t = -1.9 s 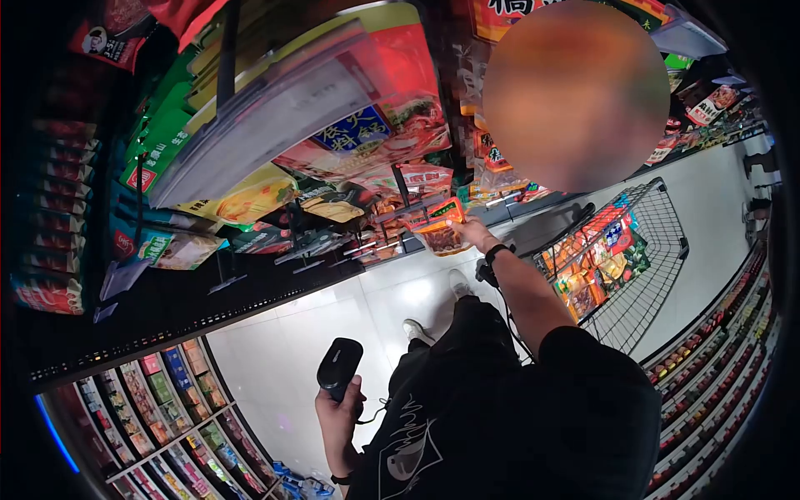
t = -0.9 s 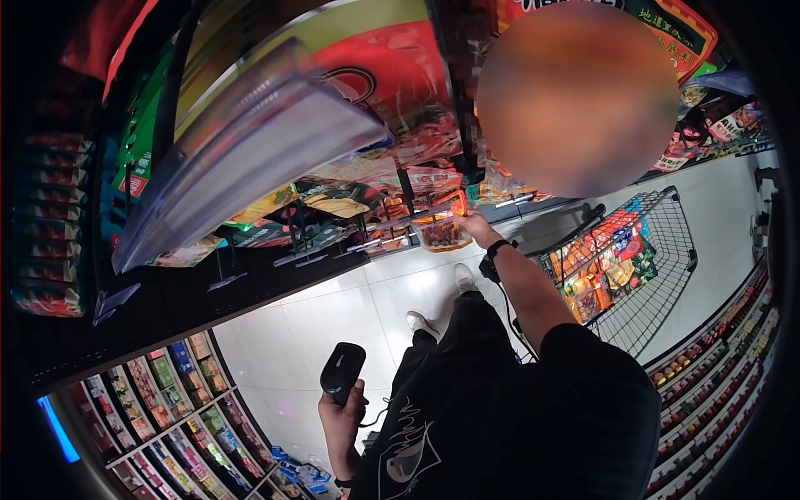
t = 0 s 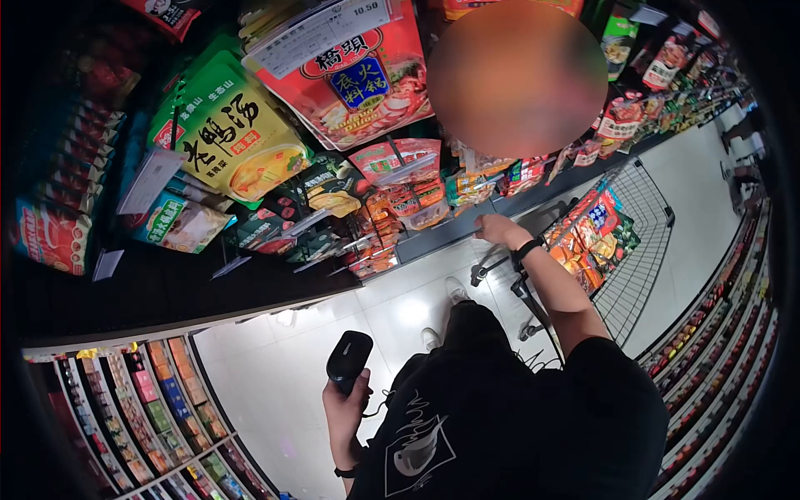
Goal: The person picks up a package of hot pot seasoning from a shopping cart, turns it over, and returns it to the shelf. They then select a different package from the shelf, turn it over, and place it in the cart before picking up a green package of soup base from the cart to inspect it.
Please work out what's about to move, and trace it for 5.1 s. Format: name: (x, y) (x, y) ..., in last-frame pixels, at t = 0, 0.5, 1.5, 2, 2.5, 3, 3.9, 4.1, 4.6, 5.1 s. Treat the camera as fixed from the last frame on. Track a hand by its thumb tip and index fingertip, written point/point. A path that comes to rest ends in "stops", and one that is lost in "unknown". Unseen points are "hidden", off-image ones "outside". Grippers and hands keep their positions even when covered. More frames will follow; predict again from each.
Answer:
black barcode scanner: (349, 360) (343, 395) (505, 350) (529, 342) (528, 342) (523, 372) (408, 458) (396, 475) (384, 479) (408, 436)
orange hot pot seasoning package: (584, 271) (584, 271) (584, 271) (582, 282) (567, 285) (578, 278) (595, 299) (502, 341) (505, 341) (478, 313)
left hand: (365, 372)/(361, 377) (357, 410)/(352, 408) (513, 368)/(502, 365) (536, 360)/(533, 370) (544, 357)/(528, 364) (535, 387)/(527, 395) (424, 469)/(418, 463) (412, 485)/(406, 479) (400, 491)/(396, 486) (419, 454)/(412, 447)
right hand: (476, 236)/(478, 224) (517, 280)/(522, 264) (629, 334)/(621, 339) (602, 273)/(599, 274) (581, 285)/(584, 291) (592, 273)/(590, 270) (616, 345)/(609, 327) (516, 400)/(514, 380) (502, 384)/(475, 394) (483, 344)/(452, 355)

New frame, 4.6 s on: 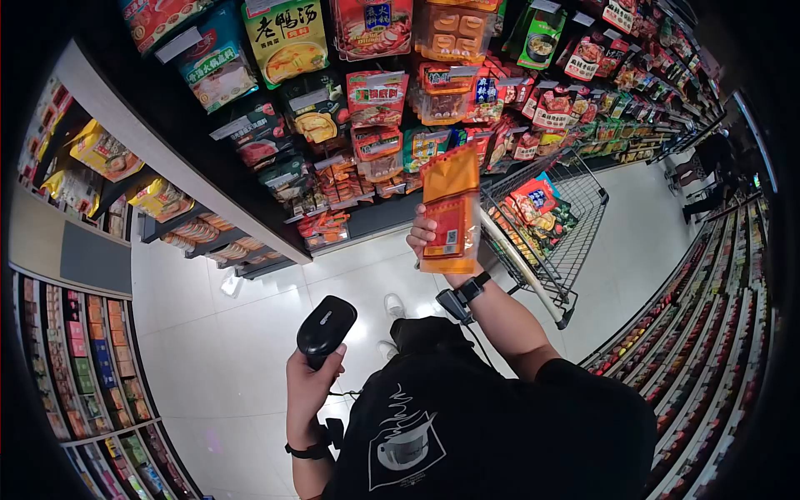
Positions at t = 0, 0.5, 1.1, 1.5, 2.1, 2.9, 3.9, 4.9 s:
black barcode scanner: (325, 329) (360, 254) (374, 215) (339, 236) (321, 259) (268, 258) (259, 260) (254, 269)
orange hot pot seasoning package: (450, 212) (427, 168) (421, 164) (400, 178) (393, 202) (436, 178) (429, 205) (390, 180)
left hand: (342, 349)/(338, 348) (371, 272)/(363, 274) (383, 229)/(374, 241) (345, 254)/(339, 259) (323, 279)/(318, 287) (278, 274)/(273, 281) (267, 275)/(265, 283) (269, 275)/(266, 287)
right hand: (451, 203)/(427, 211) (432, 163)/(407, 176) (420, 161)/(400, 176) (403, 170)/(383, 184) (402, 192)/(375, 203) (442, 176)/(413, 184) (428, 194)/(412, 205) (397, 175)/(399, 179)

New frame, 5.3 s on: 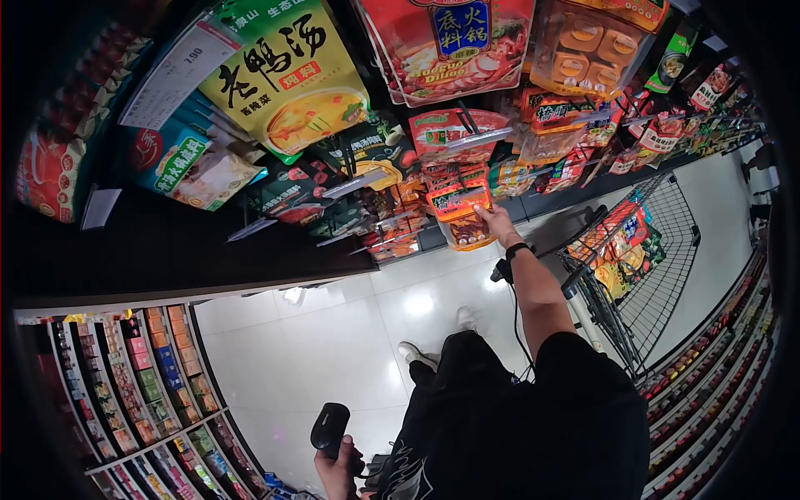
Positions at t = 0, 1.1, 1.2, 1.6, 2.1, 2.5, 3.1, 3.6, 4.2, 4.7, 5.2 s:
black barcode scanner: (330, 429) (339, 418) (340, 416) (342, 415) (345, 417) (347, 409) (352, 404) (351, 416) (422, 449) (505, 463) (569, 448)
orange hot pot seasoning package: (464, 216) (466, 213) (467, 214) (464, 211) (460, 195) stops
left hand: (347, 437)/(348, 444) (357, 426)/(357, 430) (357, 425)/(357, 429) (360, 422)/(357, 426) (364, 424)/(362, 430) (364, 420)/(363, 425) (364, 423)/(358, 417) (360, 432)/(355, 426) (426, 465)/(418, 453) (504, 477)/(494, 468) (565, 463)/(556, 458)
right hand: (474, 206)/(474, 207) (478, 202)/(477, 205) (479, 202)/(478, 208) (475, 200)/(477, 208) (469, 186)/(482, 188) (471, 243)/(474, 242) (544, 359)/(548, 360) unknown

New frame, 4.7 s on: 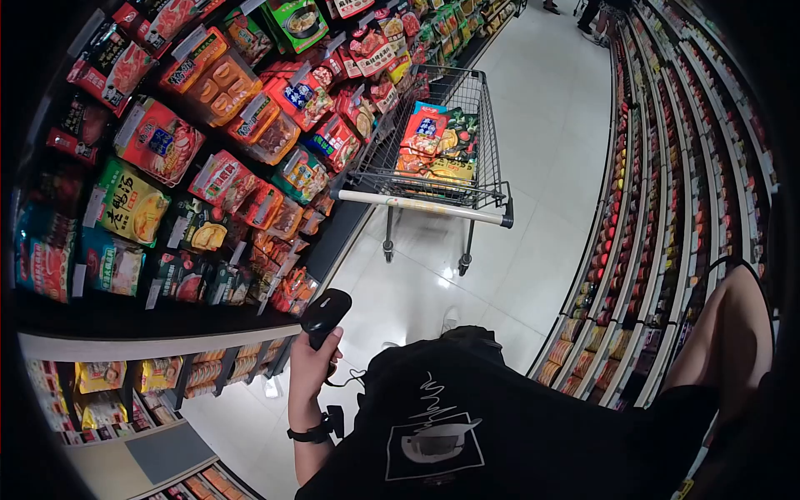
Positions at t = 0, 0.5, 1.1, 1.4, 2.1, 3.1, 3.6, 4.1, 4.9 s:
black barcode scanner: (325, 315) (393, 269) (404, 181) (398, 176) (439, 175) (475, 212) (477, 209) (456, 157) (405, 155)
red spicy fish seasoning pouch with blue label: (422, 132) (422, 132) (422, 132) (422, 132) (422, 132) (424, 133) (420, 134) (434, 89) (402, 92)
left hand: (339, 329)/(335, 332) (407, 284)/(399, 290) (414, 194)/(409, 198) (411, 184)/(405, 188) (460, 177)/(455, 187) (496, 205)/(496, 213) (494, 201)/(497, 210) (475, 153)/(486, 160) (427, 157)/(428, 167)

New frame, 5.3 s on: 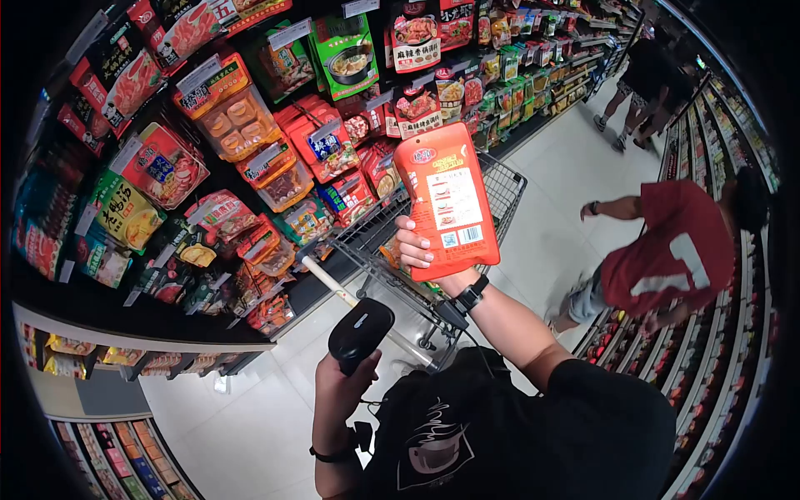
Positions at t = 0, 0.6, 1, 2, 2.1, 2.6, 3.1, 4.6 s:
black barcode scanner: (360, 332) (409, 327) (411, 330) (460, 308) (452, 307) (310, 372) (276, 404) (263, 353)
red spicy fish seasoning pouch with blue label: (446, 201) (453, 222) (466, 217) (507, 217) (496, 218) (402, 300) (342, 309) (414, 246)
left hand: (376, 355)/(371, 352) (426, 350)/(420, 348) (427, 351)/(421, 349) (475, 329)/(471, 332) (466, 329)/(462, 331) (330, 380)/(328, 379) (294, 410)/(292, 404) (277, 363)/(279, 368)
right hand: (428, 210)/(417, 229) (435, 230)/(415, 248) (457, 220)/(441, 239) (494, 221)/(476, 234) (483, 217)/(468, 232) (411, 285)/(423, 287) (345, 315)/(358, 315) (430, 251)/(437, 250)

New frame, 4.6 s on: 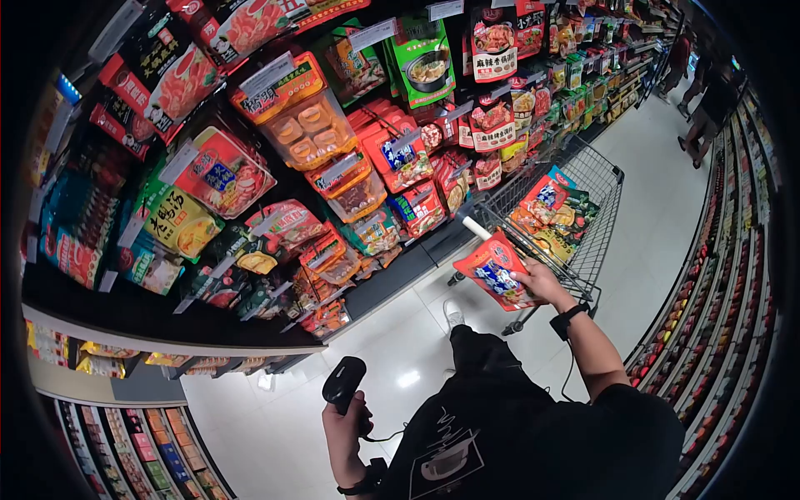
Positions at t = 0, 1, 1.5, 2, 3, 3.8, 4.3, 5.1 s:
black barcode scanner: (344, 382) (377, 205) (350, 222) (333, 226) (328, 231) (358, 236) (348, 283) (370, 372)
red spicy fish seasoning pouch with blue label: (499, 271) (448, 183) (419, 188) (418, 178) (410, 170) (403, 158) (397, 158) (397, 158)
left hand: (360, 393)/(361, 398) (390, 216)/(387, 224) (364, 230)/(360, 237) (345, 234)/(342, 242) (340, 239)/(336, 247) (371, 246)/(368, 252) (363, 291)/(362, 298) (384, 388)/(381, 386)
right hand: (513, 276)/(517, 274) (460, 165)/(459, 167) (426, 171)/(425, 175) (426, 161)/(423, 164) (415, 158)/(411, 161) (403, 150)/(411, 148) (392, 148)/(400, 148) (538, 371)/(539, 373)

